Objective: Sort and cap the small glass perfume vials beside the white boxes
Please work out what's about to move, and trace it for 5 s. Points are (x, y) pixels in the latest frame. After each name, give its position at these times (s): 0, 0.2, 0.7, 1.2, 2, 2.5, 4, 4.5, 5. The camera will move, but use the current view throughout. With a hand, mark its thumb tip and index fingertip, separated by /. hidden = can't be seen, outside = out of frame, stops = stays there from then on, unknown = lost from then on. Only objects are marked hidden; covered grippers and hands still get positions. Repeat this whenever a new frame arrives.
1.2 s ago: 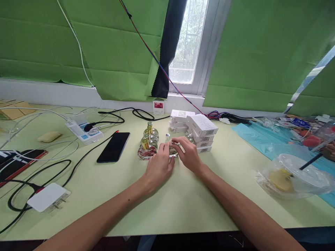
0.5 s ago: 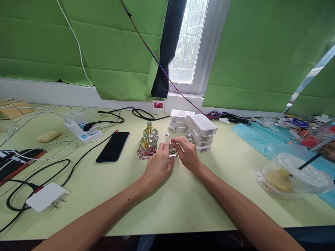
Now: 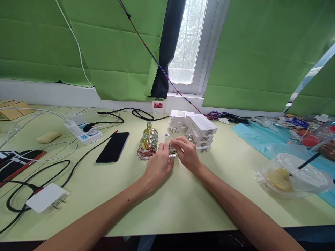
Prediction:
right hand: (174, 143)/(168, 143) (174, 144)/(167, 144) (174, 144)/(167, 144) (174, 143)/(169, 143) (173, 144)/(169, 141) (172, 144)/(170, 140) (174, 145)/(173, 140) (184, 140)/(187, 151) (182, 140)/(183, 152)

